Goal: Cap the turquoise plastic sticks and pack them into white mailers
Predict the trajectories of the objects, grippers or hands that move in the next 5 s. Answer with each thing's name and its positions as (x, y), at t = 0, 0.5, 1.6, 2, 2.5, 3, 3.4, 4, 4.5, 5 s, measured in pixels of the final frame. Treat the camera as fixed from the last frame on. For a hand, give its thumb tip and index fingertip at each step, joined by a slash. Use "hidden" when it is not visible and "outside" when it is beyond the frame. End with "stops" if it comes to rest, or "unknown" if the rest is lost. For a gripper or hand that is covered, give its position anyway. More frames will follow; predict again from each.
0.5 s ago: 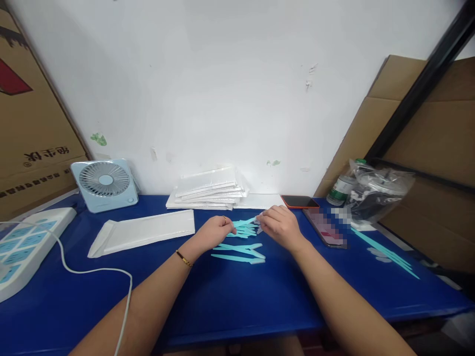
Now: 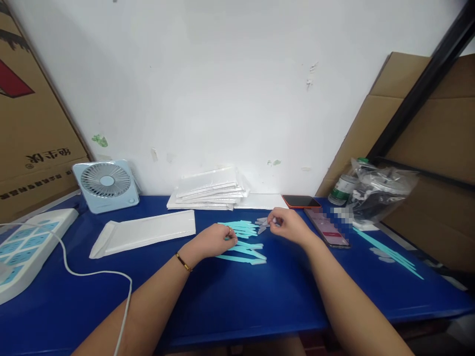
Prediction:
left hand: (237, 240)/(234, 246) (231, 237)/(231, 237) (241, 236)/(237, 236) (234, 245)/(233, 245) (231, 240)/(232, 243) (233, 239)/(233, 243) (239, 245)/(239, 245) (237, 237)/(239, 233) (235, 235)/(233, 236) (234, 236)/(233, 237)
right hand: (273, 225)/(269, 224) (268, 230)/(265, 230) (254, 237)/(250, 237) (278, 222)/(274, 222) (279, 235)/(274, 235) (262, 242)/(261, 243) (259, 242)/(257, 244) (269, 229)/(267, 230) (263, 236)/(262, 238) (261, 233)/(260, 236)

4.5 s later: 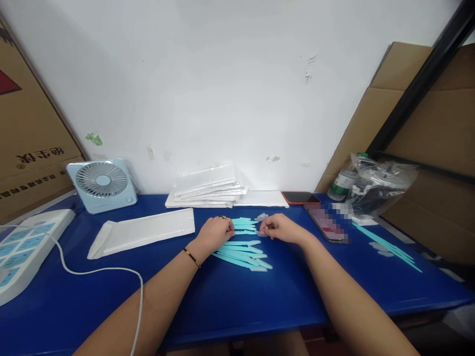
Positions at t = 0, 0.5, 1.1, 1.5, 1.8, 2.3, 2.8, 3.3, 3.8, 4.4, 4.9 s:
left hand: (234, 233)/(232, 234) (233, 233)/(232, 235) (234, 230)/(234, 227) (233, 231)/(231, 233) (232, 232)/(232, 233) (231, 232)/(232, 233) (233, 233)/(234, 234) (230, 224)/(230, 221) (230, 226)/(229, 225) (226, 213)/(227, 216) (225, 212)/(226, 216)
right hand: (262, 233)/(262, 235) (261, 231)/(259, 233) (270, 219)/(265, 218) (272, 225)/(270, 226) (274, 226)/(271, 225) (265, 233)/(264, 231) (257, 235)/(257, 234) (277, 217)/(273, 215) (276, 223)/(271, 223) (266, 216)/(269, 216) (265, 217)/(267, 216)

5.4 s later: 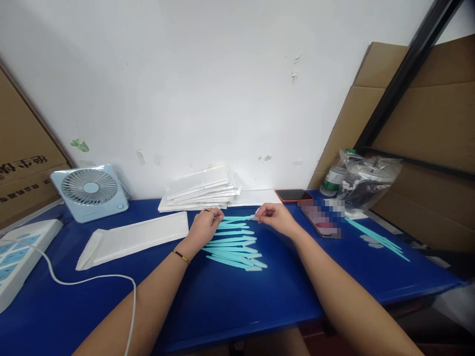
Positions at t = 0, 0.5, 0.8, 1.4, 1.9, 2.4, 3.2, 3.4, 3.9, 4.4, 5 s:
left hand: (221, 216)/(223, 220) (224, 226)/(225, 225) (223, 222)/(222, 226) (224, 220)/(224, 224) (226, 221)/(225, 225) (228, 222)/(228, 226) (224, 226)/(223, 228) (225, 224)/(223, 227) (225, 224)/(224, 226) (228, 226)/(227, 228) (221, 223)/(221, 226)
right hand: (256, 220)/(258, 218) (260, 220)/(258, 218) (258, 217)/(256, 219) (253, 211)/(253, 215) (253, 211)/(253, 215) (249, 216)/(249, 221) (259, 220)/(260, 218) (255, 221)/(254, 219) (251, 222)/(250, 221) (248, 226)/(246, 224) (254, 219)/(252, 219)

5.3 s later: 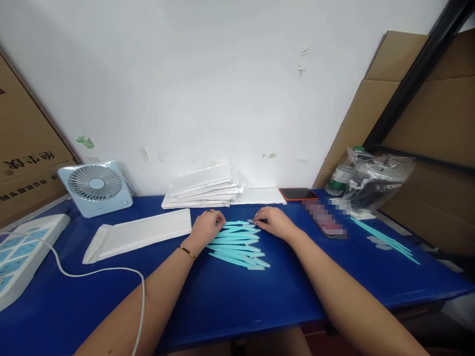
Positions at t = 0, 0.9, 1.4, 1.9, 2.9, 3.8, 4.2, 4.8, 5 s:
white bubble mailer: (139, 234) (139, 234) (139, 234) (134, 236) (229, 241) (224, 223) (220, 212) (154, 231) hidden
bunch of turquoise plastic sticks: (237, 245) (239, 249) (241, 247) (250, 217) (266, 219) (266, 215) (240, 191) (230, 183) hidden
left hand: (223, 221)/(223, 224) (231, 265)/(235, 228) (235, 255)/(236, 247) (191, 231)/(186, 221) (234, 262)/(236, 218) (227, 235)/(234, 206) (230, 223)/(226, 195) (225, 218)/(218, 190) (221, 221)/(220, 194)
right hand: (256, 222)/(253, 224) (250, 264)/(238, 227) (248, 255)/(243, 244) (257, 228)/(256, 225) (280, 228)/(274, 226) (291, 211)/(280, 209) (245, 186)/(246, 190) (237, 167)/(218, 175) (242, 185)/(230, 185)

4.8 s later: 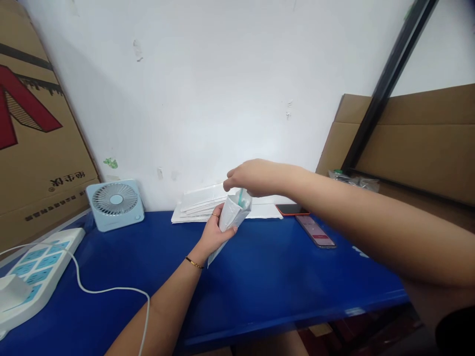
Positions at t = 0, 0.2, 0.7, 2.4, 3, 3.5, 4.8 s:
white bubble mailer: (230, 218) (229, 221) (260, 218) (273, 208) (259, 208) stops
white bubble mailer: (204, 197) (204, 197) (204, 197) (204, 197) (204, 197) (212, 222) (180, 199)
left hand: (236, 227)/(229, 205) (234, 229)/(231, 208) (230, 225)/(235, 202) (245, 242)/(247, 237) (240, 230)/(239, 227) (185, 209)/(199, 207) (198, 199)/(191, 181)
right hand: (249, 187)/(234, 192) (252, 199)/(243, 199) (262, 175)/(258, 175) (283, 204)/(290, 207) (246, 187)/(248, 189) (240, 224)/(234, 220) (241, 255)/(237, 235)

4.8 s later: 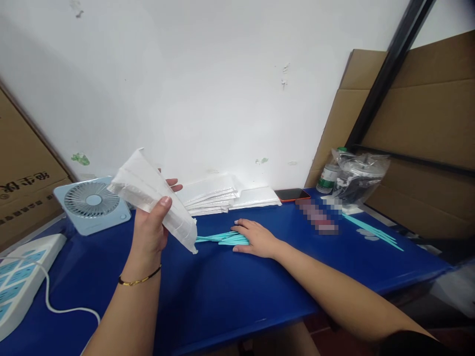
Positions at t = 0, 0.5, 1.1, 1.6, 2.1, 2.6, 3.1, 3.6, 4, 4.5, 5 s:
white bubble mailer: (154, 198) (153, 224) (145, 248) stops
bunch of turquoise plastic sticks: (226, 238) (226, 241) (248, 243) (245, 252) stops
turquoise plastic stick: hidden hidden hidden (247, 234) (233, 221) (234, 222) (234, 222) (234, 222) hidden hidden hidden
turquoise plastic stick: hidden hidden hidden hidden hidden (239, 233) (230, 226) (235, 225) hidden hidden hidden
left hand: (169, 198)/(162, 175) (183, 225)/(175, 197) (256, 265)/(251, 235) (238, 236)/(238, 234) (223, 222)/(225, 228) (232, 236)/(232, 237) (226, 229)/(227, 226) (228, 231)/(228, 234) (228, 250)/(226, 243) (232, 227)/(231, 230) (242, 234)/(243, 232)
right hand: (235, 252)/(230, 229) (235, 252)/(230, 228) (259, 228)/(256, 228) (264, 234)/(262, 233) (258, 222)/(259, 221) (248, 230)/(248, 232) (255, 231)/(255, 230) (252, 227)/(253, 229) (243, 241)/(241, 238) (251, 225)/(252, 227) (262, 239)/(264, 237)

